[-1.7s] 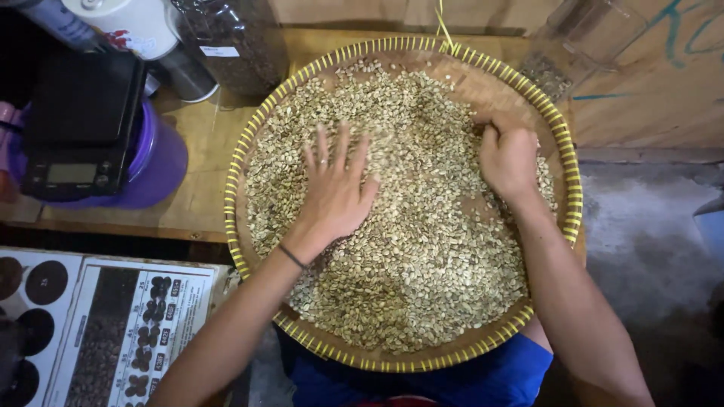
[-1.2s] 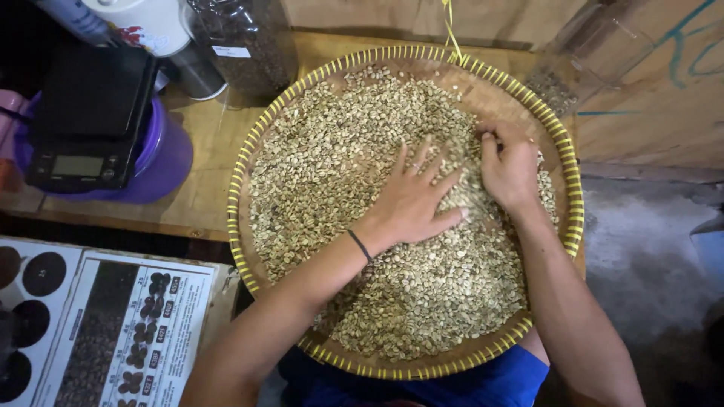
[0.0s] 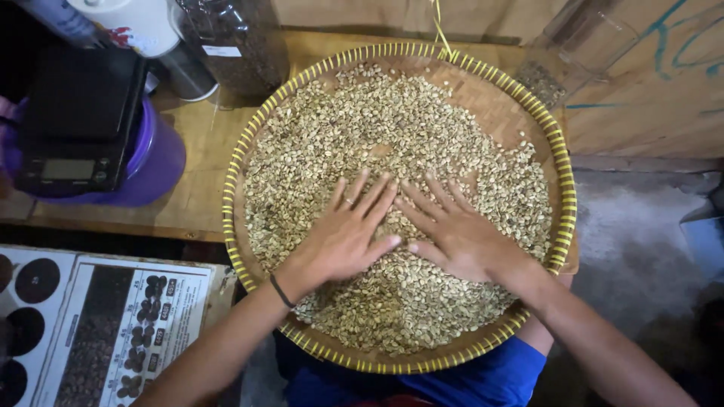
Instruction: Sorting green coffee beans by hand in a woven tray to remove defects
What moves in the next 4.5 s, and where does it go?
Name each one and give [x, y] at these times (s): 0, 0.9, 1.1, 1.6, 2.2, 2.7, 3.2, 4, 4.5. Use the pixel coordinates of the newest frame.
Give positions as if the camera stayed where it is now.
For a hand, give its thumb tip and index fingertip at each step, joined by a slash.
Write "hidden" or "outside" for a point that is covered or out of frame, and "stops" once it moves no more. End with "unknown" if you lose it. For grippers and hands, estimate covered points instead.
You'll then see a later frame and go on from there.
pile of green coffee beans: [394, 208] [396, 209] [396, 211] [391, 204] [389, 213] [390, 200] [393, 191] [394, 197] [392, 200]
left hand: [404, 237]/[396, 188] [377, 240]/[391, 219] [374, 303]/[389, 302] [375, 355]/[395, 345] [364, 308]/[390, 308] [366, 187]/[382, 186] [322, 158]/[336, 155] [359, 170]/[362, 136] [413, 249]/[420, 214]
right hand: [404, 244]/[395, 199] [460, 222]/[447, 211] [477, 270]/[463, 283] [464, 350]/[437, 348] [436, 314]/[407, 303] [415, 196]/[393, 185] [462, 156]/[446, 154] [427, 175]/[427, 136] [390, 152]/[394, 113]

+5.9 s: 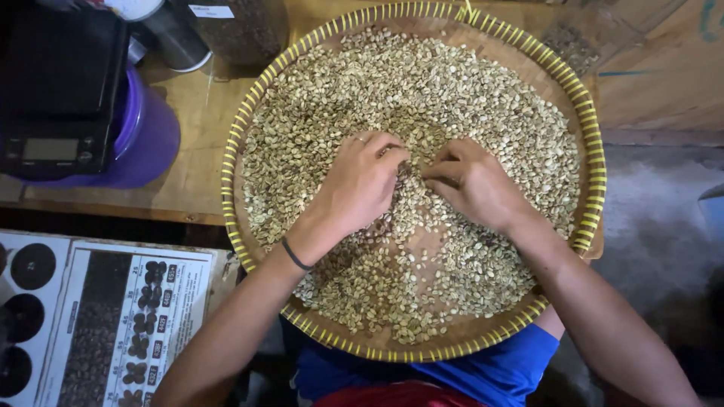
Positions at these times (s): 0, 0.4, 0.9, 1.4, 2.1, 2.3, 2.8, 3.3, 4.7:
left hand: [392, 177]/[408, 160] [422, 198]/[426, 193] [428, 198]/[427, 196] [407, 192]/[414, 189] [414, 195]/[416, 187] [416, 193]/[416, 189] [404, 168]/[407, 174] [376, 160]/[392, 162] [386, 190]/[385, 189]
right hand: [428, 189]/[425, 180] [432, 181]/[443, 179] [469, 148]/[471, 142] [445, 168]/[442, 161] [433, 170]/[437, 167] [448, 156]/[448, 151] [468, 140]/[464, 125] [439, 152]/[428, 170] [420, 159]/[401, 168]

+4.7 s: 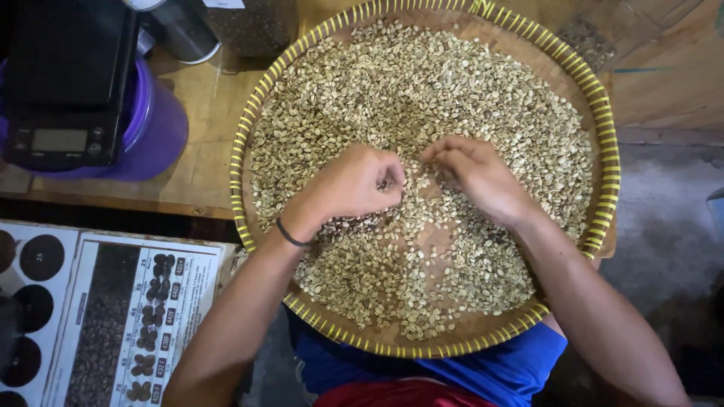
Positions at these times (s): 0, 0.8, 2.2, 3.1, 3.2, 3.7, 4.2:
left hand: [400, 186]/[399, 184] [376, 151]/[391, 157] [382, 190]/[380, 194] [386, 210]/[389, 207] [380, 206]/[387, 206] [377, 209]/[388, 204] [387, 191]/[387, 198]
right hand: [438, 155]/[418, 164] [431, 160]/[427, 156] [408, 202]/[402, 201] [448, 177]/[434, 181] [430, 185]/[413, 192] [413, 217]/[410, 214] [443, 172]/[431, 177]

